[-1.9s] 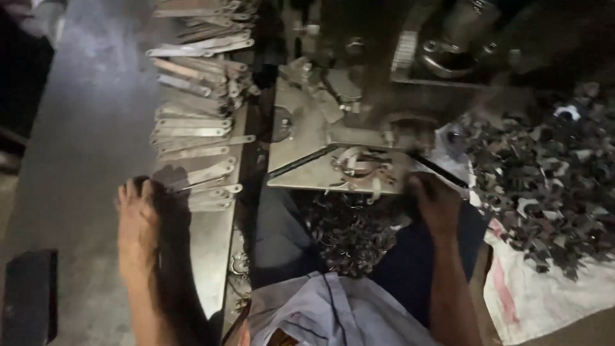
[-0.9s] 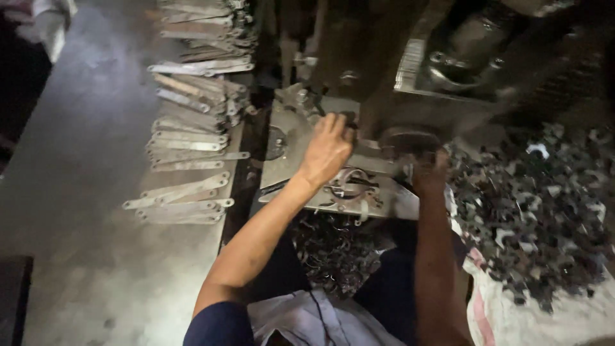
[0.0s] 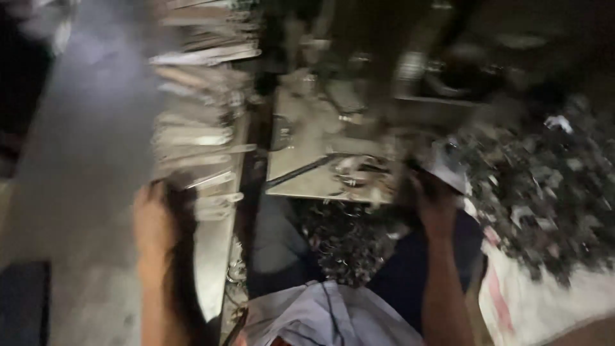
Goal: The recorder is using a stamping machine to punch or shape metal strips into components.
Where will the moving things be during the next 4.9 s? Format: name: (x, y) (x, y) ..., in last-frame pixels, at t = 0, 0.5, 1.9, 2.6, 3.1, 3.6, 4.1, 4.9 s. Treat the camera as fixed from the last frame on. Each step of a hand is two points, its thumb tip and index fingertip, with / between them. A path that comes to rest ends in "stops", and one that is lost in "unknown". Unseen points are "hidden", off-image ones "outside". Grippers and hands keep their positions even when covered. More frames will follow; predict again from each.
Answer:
flat metal strip with end holes: (200, 183) (323, 153) hidden hidden hidden hidden hidden hidden
flat metal strip with end holes: hidden (209, 173) (195, 182) (301, 157) (392, 139) (380, 132) (374, 143) hidden
flat metal strip with end holes: hidden hidden hidden (185, 171) (185, 171) (185, 171) (192, 180) (348, 155)
left hand: (181, 198)/(182, 184) (310, 144)/(315, 136) (179, 194)/(177, 182) (298, 153)/(300, 139) (357, 115)/(363, 108) (342, 117)/(339, 111) (166, 188)/(169, 181) (334, 133)/(335, 126)
right hand: (416, 182)/(423, 176) (379, 153)/(397, 132) (423, 183)/(429, 181) (382, 154)/(387, 138) (424, 138)/(432, 132) (420, 134)/(424, 122) (426, 183)/(430, 177) (378, 159)/(377, 142)

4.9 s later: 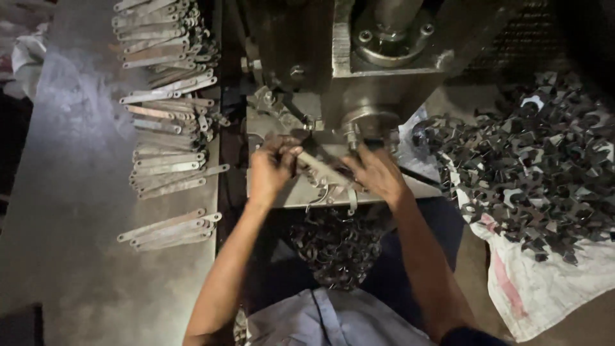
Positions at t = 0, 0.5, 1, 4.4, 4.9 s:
flat metal strip with end holes: (322, 167) (357, 155) (357, 150) hidden hidden
left hand: (297, 150)/(296, 144) (316, 139)/(315, 131) (216, 194)/(215, 181) unknown
right hand: (347, 167)/(344, 151) (396, 143)/(393, 133) (419, 165)/(418, 164) (366, 181)/(363, 179) (378, 173)/(378, 167)

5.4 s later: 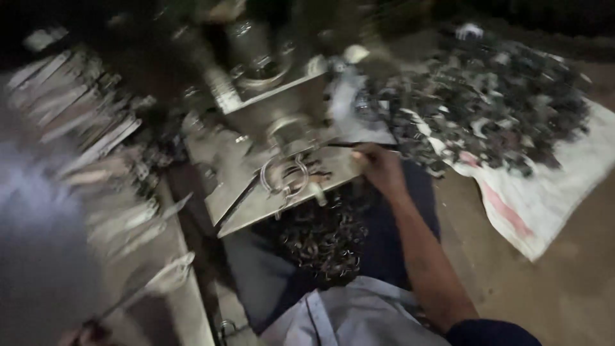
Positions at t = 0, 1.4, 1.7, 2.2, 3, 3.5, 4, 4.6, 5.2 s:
flat metal strip with end holes: hidden hidden hidden (151, 300) (295, 142) (317, 139) hidden hidden hidden
flat metal strip with end holes: hidden hidden hidden hidden (182, 268) (182, 268) (182, 268) (176, 286) (301, 135)
right hand: (356, 155)/(356, 150) (379, 123)/(374, 111) (383, 146)/(387, 146) (370, 167)/(374, 164) (336, 143)/(328, 140) (360, 106)/(381, 88) (373, 164)/(372, 159) (365, 170)/(364, 163) (333, 143)/(330, 141)

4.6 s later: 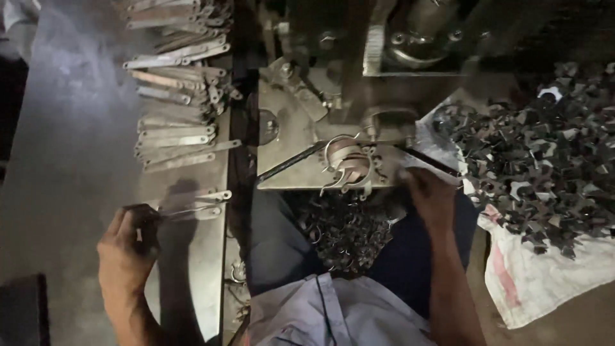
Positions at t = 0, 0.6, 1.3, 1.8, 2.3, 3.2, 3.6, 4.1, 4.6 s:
flat metal strip with end holes: (184, 210) (361, 119) (380, 131) (369, 128) hidden hidden hidden hidden hidden
flat metal strip with end holes: hidden (178, 202) (178, 202) (182, 202) (195, 199) (377, 133) (370, 134) hidden hidden
flat metal strip with end holes: hidden hidden hidden hidden hidden (194, 194) (194, 194) (201, 200) (271, 166)
left hand: (151, 224)/(151, 209) (329, 103)/(332, 96) (330, 122)/(331, 106) (157, 208)/(161, 204) (172, 207)/(177, 194) (340, 116)/(338, 105) (266, 159)/(275, 137) (167, 214)/(160, 204) (266, 157)/(267, 149)
right hand: (410, 177)/(411, 169) (393, 138)/(390, 136) (419, 120)/(444, 108) (426, 172)/(427, 167) (389, 165)/(389, 154) (411, 119)/(421, 106) (424, 146)/(426, 134) (417, 169)/(418, 161) (367, 141)/(379, 124)

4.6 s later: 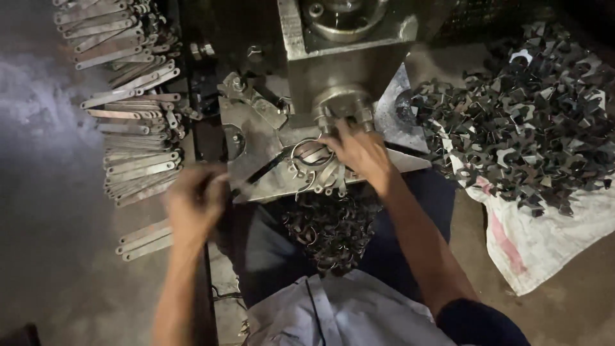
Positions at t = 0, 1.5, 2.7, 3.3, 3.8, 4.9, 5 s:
flat metal strip with end holes: (229, 184) (337, 130) hidden hidden hidden hidden hidden
left hand: (222, 176)/(222, 168) (292, 120)/(294, 102) (137, 252)/(134, 247) (136, 243)/(136, 235) (133, 237)/(137, 229) (131, 240)/(133, 231) (129, 241)/(131, 232)
right hand: (324, 138)/(333, 119) (372, 110)/(379, 101) (390, 159)/(392, 155) (389, 156)/(390, 151) (388, 159)/(390, 154) (359, 168)/(360, 156) (354, 160)/(354, 148)

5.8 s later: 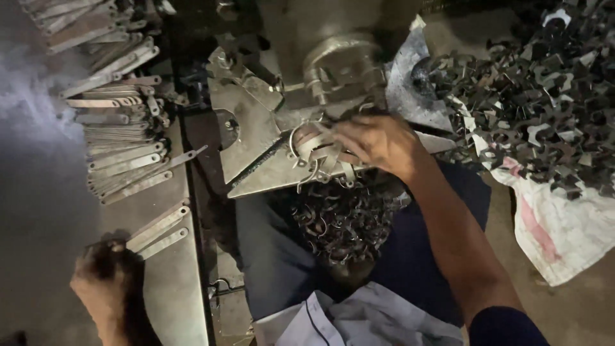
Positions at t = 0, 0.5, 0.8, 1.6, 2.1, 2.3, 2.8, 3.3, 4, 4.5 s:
pair of curved metal clamps: (344, 164) (337, 166) (329, 165) (349, 175) (324, 174) (315, 176) (312, 176) (307, 177) (319, 182) (310, 183)
right hand: (343, 131)/(336, 104) (349, 157)/(330, 139) (343, 164)/(331, 142) (355, 178)/(357, 166) (347, 163)/(332, 152) (341, 172)/(325, 153) (341, 176)/(327, 153) (345, 177)/(328, 164) (358, 156)/(335, 152) (351, 168)/(350, 190)

